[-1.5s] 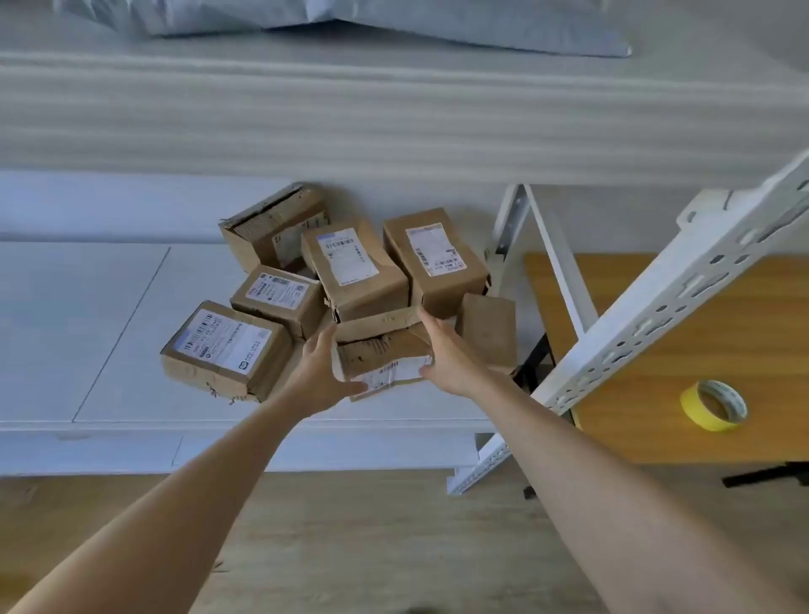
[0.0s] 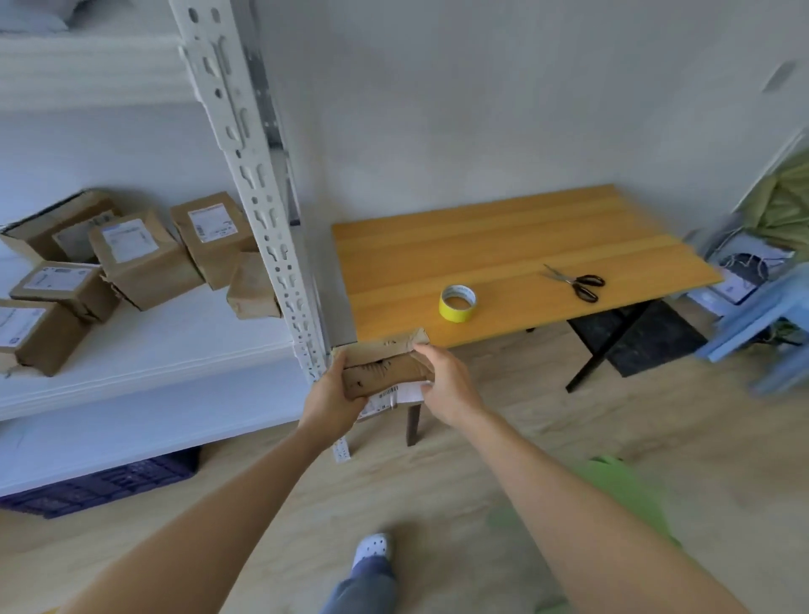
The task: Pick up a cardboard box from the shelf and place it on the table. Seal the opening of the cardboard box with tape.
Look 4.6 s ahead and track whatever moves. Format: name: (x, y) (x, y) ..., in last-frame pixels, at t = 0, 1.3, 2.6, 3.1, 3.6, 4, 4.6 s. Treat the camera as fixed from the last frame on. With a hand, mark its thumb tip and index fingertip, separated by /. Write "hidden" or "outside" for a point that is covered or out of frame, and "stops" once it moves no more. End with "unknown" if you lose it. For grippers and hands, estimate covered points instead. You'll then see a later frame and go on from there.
small cardboard box with shipping label: (386, 375) (482, 237) (480, 229) (468, 224) (467, 228) (471, 231) (488, 233)
left hand: (361, 393)/(347, 343) (467, 249)/(455, 222) (476, 235)/(464, 224) (471, 229)/(450, 213) (466, 231)/(442, 211) (463, 235)/(442, 213) (469, 242)/(451, 221)
right hand: (429, 383)/(417, 340) (508, 250)/(502, 226) (488, 245)/(479, 220) (470, 236)/(458, 216) (475, 229)/(468, 209) (479, 228)/(469, 207) (488, 224)/(477, 203)

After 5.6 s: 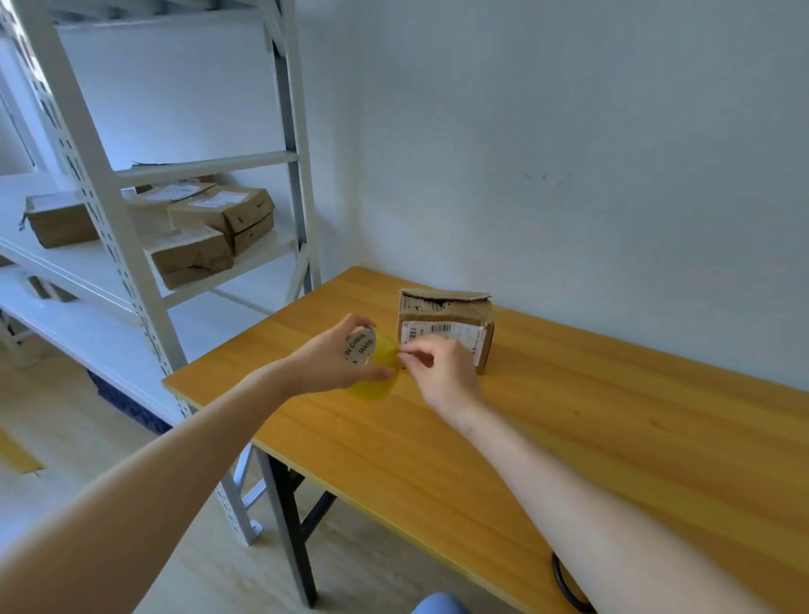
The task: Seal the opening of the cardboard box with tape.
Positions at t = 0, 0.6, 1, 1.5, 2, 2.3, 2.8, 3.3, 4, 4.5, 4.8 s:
yellow tape roll: (370, 362) (377, 363) (390, 343) (408, 323) (392, 289) (393, 282) (354, 290) (349, 306) (360, 321) (363, 335) (372, 355)
left hand: (395, 372)/(381, 325) (401, 382)/(374, 325) (406, 358)/(383, 358) (405, 337)/(396, 312) (360, 271)/(390, 235) (365, 256)/(382, 229) (325, 274)/(353, 245) (326, 291)/(354, 264) (345, 305)/(400, 281) (348, 317)/(403, 288) (363, 332)/(415, 295)
right hand: (401, 354)/(398, 349) (421, 347)/(438, 335) (422, 326)/(423, 328) (455, 294)/(459, 300) (486, 264)/(486, 273) (487, 265)/(489, 271) (505, 284)/(509, 290) (494, 301)/(499, 305) (494, 304)/(494, 306) (506, 310)/(500, 315) (483, 306)/(486, 296)

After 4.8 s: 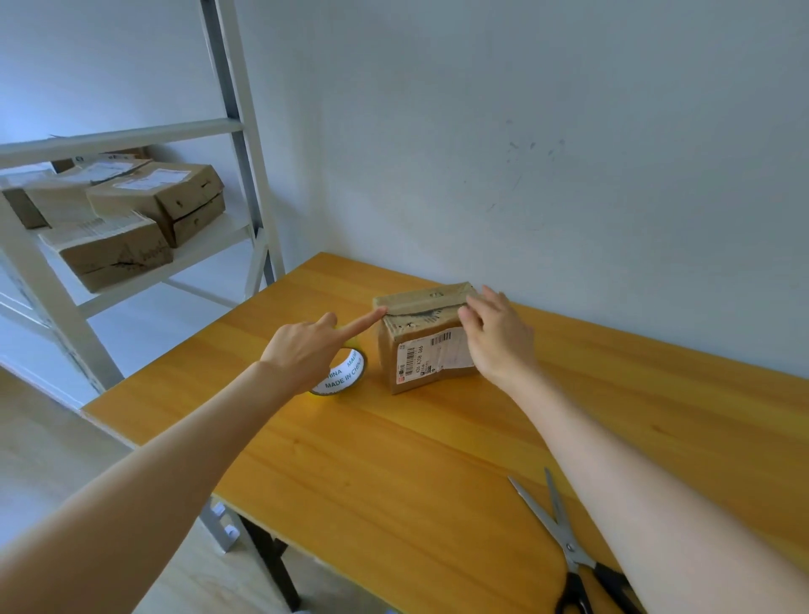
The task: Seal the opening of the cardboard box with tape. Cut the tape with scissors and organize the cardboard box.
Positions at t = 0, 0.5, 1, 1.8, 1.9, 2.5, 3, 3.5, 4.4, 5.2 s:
small cardboard box with shipping label: (427, 337) (437, 345) (445, 356) (449, 358) (449, 358) (449, 358) (449, 358) (449, 358) (455, 360) (468, 368)
yellow tape roll: (336, 367) (366, 425) (404, 442) (408, 451) (408, 450) (400, 452) (392, 453) (338, 448) (340, 434) (340, 434)
black-handled scissors: (574, 552) (574, 552) (574, 552) (563, 533) (562, 532) (530, 433) (463, 404) (478, 400) (471, 442) (477, 446)
left hand: (325, 338)/(384, 295) (351, 375)/(404, 313) (414, 398)/(391, 362) (416, 386)/(404, 376) (416, 388)/(403, 376) (403, 396)/(403, 385) (402, 398)/(406, 390) (365, 395)/(371, 384) (385, 356)/(425, 321) (445, 359)/(457, 339)
right hand: (465, 304)/(469, 290) (424, 354)/(435, 320) (454, 362)/(454, 325) outside/(631, 585) outside/(620, 576) (535, 462)/(569, 498) (454, 415)/(491, 445) (462, 421)/(502, 438) (486, 470)/(501, 437) (491, 368)/(486, 373)

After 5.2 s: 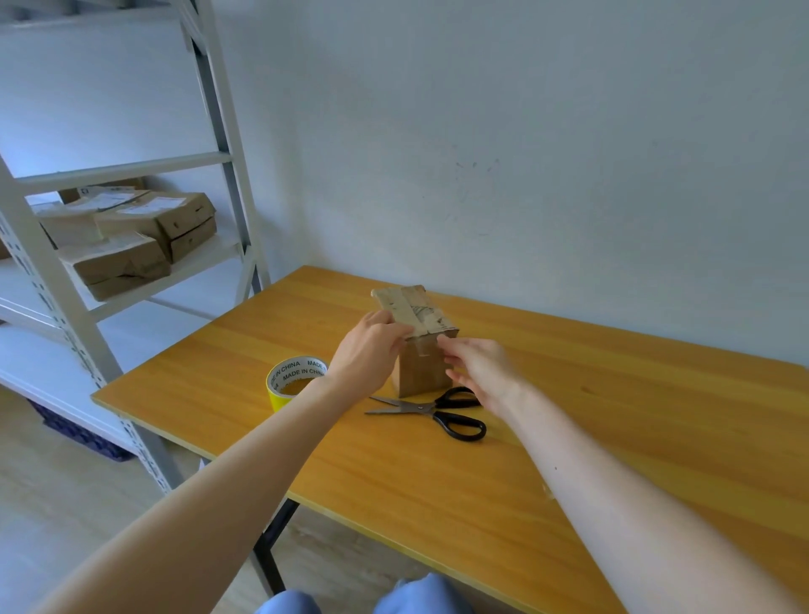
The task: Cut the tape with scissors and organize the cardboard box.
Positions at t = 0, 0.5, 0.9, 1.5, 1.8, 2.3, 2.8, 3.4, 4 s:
left hand: (399, 332)/(410, 317) (412, 348)/(431, 324) (398, 309)/(408, 291) (415, 326)/(411, 301) (412, 330)/(410, 307) (399, 298)/(398, 284) (404, 307)/(400, 299) (384, 298)/(364, 281) (349, 286)/(343, 293)
right hand: (436, 338)/(434, 344) (455, 339)/(450, 341) (475, 319)/(487, 303) (420, 323)/(424, 309) (406, 329)/(420, 326) (432, 298)/(440, 286) (421, 312)/(428, 299) (444, 293)/(459, 289) (452, 286)/(468, 278)

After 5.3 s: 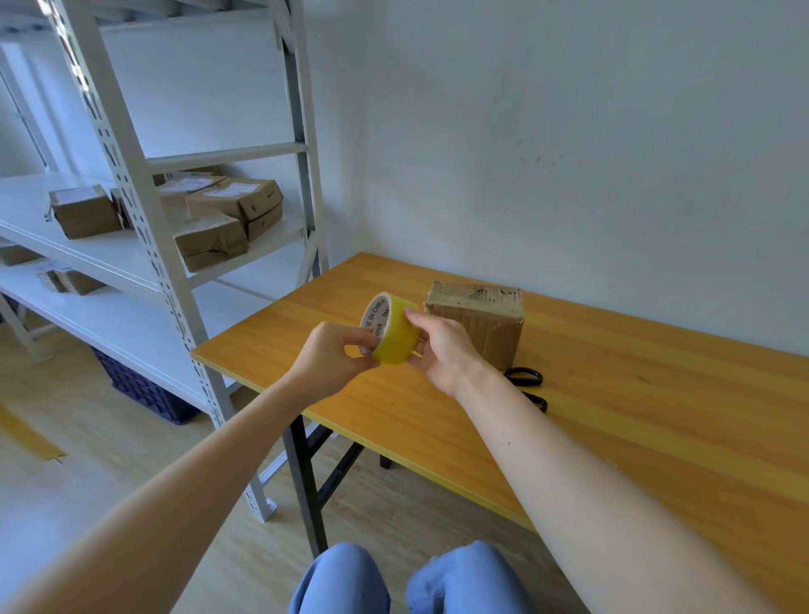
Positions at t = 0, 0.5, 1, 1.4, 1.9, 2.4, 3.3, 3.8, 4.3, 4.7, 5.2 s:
yellow tape roll: (392, 328) (403, 328) (402, 339) (401, 322) (399, 325) (406, 325) (424, 331) (431, 336) (434, 338) (428, 334) (418, 327)
left hand: (379, 362)/(388, 346) (398, 362)/(401, 358) (404, 358)/(408, 353) (400, 351)/(401, 339) (404, 352)/(401, 354) (409, 354)/(410, 347) (418, 365)/(423, 354) (422, 369)/(427, 361) (425, 372)/(431, 364) (419, 358)/(426, 352) (416, 349)/(424, 338)
right hand: (402, 311)/(393, 318) (414, 351)/(403, 323) (421, 330)/(419, 310) (418, 305)/(422, 309) (426, 322)/(425, 321) (407, 313)/(412, 314) (408, 329)/(412, 323) (419, 337)/(418, 326) (422, 344)/(418, 328) (431, 350)/(445, 301) (420, 339)/(425, 304)

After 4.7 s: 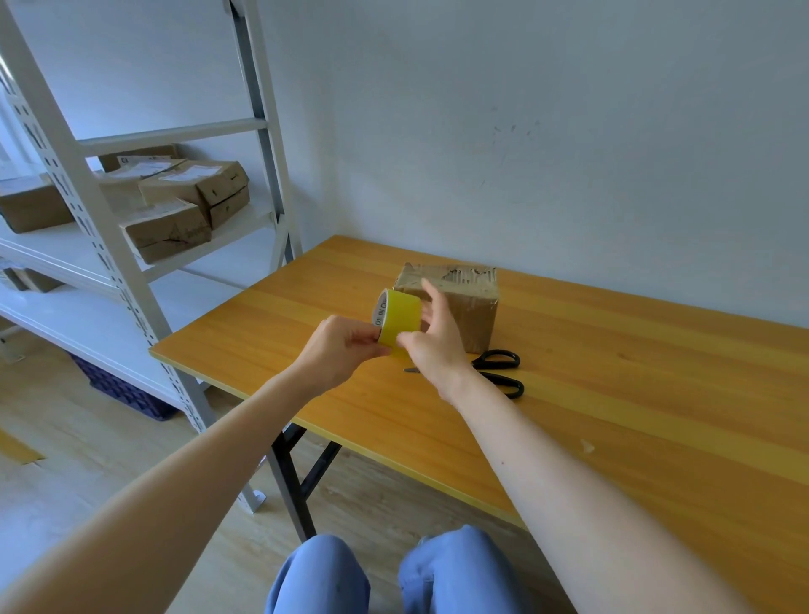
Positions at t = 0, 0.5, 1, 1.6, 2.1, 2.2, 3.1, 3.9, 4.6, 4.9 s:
yellow tape roll: (397, 320) (385, 313) (391, 300) (394, 307) (389, 310) (391, 309) (390, 312) (403, 319) stops
left hand: (387, 346)/(395, 340) (383, 337)/(391, 325) (368, 318)/(371, 309) (364, 321)/(372, 313) (366, 320)/(375, 313) (368, 322)/(375, 315) (391, 328)/(396, 322) (393, 344)/(401, 336) (393, 339)/(402, 328) (390, 330)/(401, 318)
right hand: (400, 337)/(414, 284) (387, 326)/(391, 289) (388, 315)/(397, 296) (390, 317)/(394, 293) (390, 310)/(393, 287) (390, 308)/(387, 294) (391, 307)/(397, 296) (387, 330)/(395, 323) (387, 316)/(385, 309) (390, 313)/(396, 308)

